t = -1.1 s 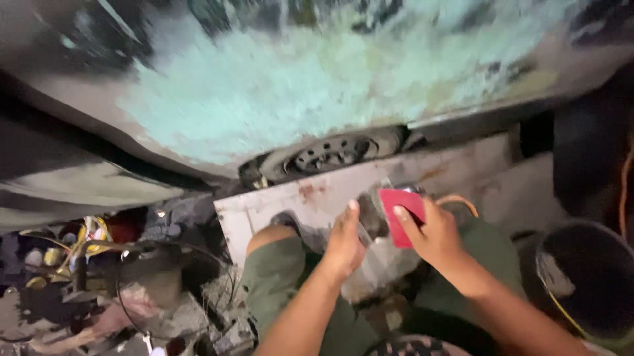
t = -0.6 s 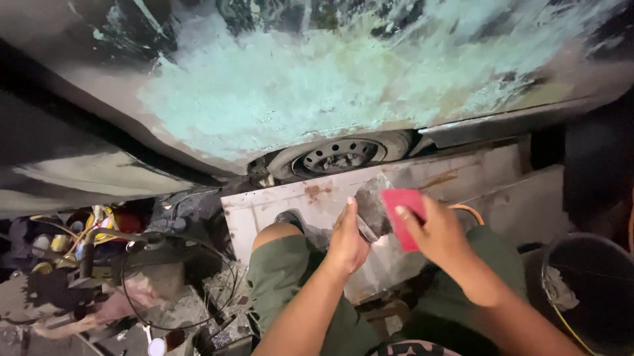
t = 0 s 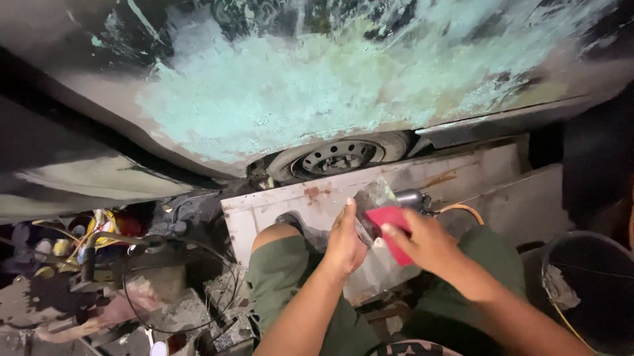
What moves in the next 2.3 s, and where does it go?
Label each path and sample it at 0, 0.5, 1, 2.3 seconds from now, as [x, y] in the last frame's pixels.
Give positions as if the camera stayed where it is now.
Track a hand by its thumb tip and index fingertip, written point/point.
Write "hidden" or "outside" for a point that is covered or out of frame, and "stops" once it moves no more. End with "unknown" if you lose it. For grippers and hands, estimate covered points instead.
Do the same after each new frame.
red plastic spreader: [392, 231] [403, 219] [398, 222] [408, 223]
right hand: [385, 229]/[397, 225] [399, 213]/[414, 211] [394, 213]/[408, 207] [404, 217]/[419, 216]

